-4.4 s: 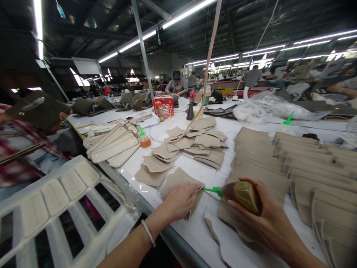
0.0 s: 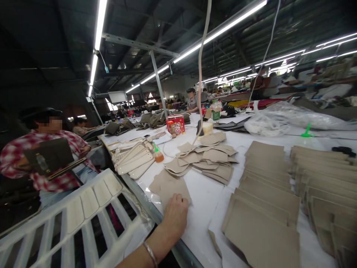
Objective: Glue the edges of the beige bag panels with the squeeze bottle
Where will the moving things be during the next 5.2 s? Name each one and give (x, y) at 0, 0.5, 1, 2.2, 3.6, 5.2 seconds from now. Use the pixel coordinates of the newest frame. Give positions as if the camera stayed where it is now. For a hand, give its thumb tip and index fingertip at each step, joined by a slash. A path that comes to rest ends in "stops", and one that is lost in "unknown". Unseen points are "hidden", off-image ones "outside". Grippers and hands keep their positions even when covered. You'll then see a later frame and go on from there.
amber squeeze glue bottle with green nozzle: hidden hidden (303, 205) (223, 189) (280, 148) (253, 178)
beige bag panel: (175, 191) (181, 197) (180, 196) hidden (184, 207) (184, 203)
left hand: (179, 208)/(185, 206) (191, 209)/(188, 202) (192, 209)/(191, 201) unknown

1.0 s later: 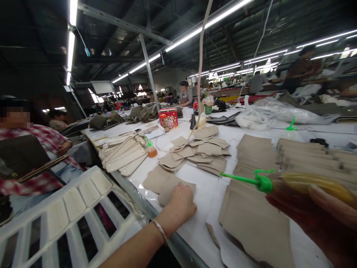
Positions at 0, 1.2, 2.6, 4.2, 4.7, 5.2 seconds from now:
amber squeeze glue bottle with green nozzle: (304, 195) (227, 184) (291, 139) (269, 173) (226, 192) (223, 195)
beige bag panel: (176, 191) hidden (181, 203) (181, 199) stops
right hand: (305, 192)/(290, 178) (222, 180)/(222, 172) (308, 124)/(301, 122) (255, 182)/(256, 147) (217, 201)/(220, 178) (215, 199)/(217, 181)

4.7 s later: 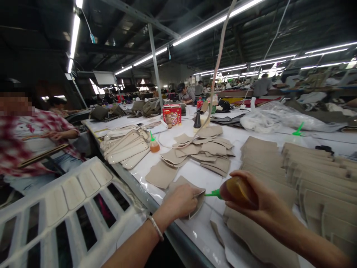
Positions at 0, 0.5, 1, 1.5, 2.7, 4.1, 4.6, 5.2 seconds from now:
amber squeeze glue bottle with green nozzle: (238, 192) (233, 195) (236, 195) (236, 196) (232, 215) (235, 207) (238, 207) (239, 197)
left hand: (193, 199)/(206, 194) (195, 200)/(204, 199) (196, 199)/(201, 201) (197, 200)/(202, 199) (198, 199)/(204, 193) stops
right hand: (228, 200)/(231, 178) (225, 198)/(226, 180) (228, 198)/(230, 181) (231, 201)/(232, 184) (226, 218)/(226, 196) (228, 214)/(228, 193) (231, 211)/(231, 191) (231, 202)/(233, 185)

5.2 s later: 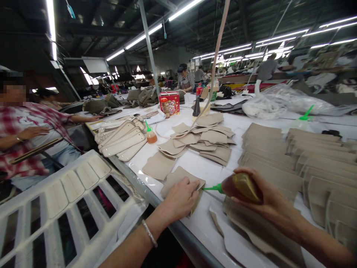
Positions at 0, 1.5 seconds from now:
amber squeeze glue bottle with green nozzle: (241, 188) (239, 203)
right hand: (232, 194)/(235, 175) (230, 209)/(234, 187)

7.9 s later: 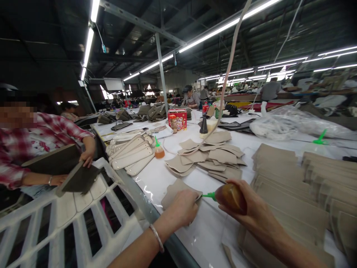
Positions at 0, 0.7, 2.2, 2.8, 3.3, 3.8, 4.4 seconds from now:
amber squeeze glue bottle with green nozzle: (230, 197) (229, 199) (229, 208) (227, 214) (228, 208) (227, 216) (230, 206)
right hand: (222, 202)/(227, 185) (222, 201)/(224, 185) (221, 216)/(224, 196) (220, 217)/(222, 200) (220, 215)/(223, 198) (220, 221)/(222, 200) (222, 210)/(225, 193)

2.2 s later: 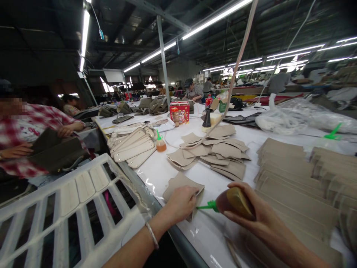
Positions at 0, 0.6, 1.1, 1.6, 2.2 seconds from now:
amber squeeze glue bottle with green nozzle: (234, 203) (233, 209) (234, 204) (232, 211) (235, 201)

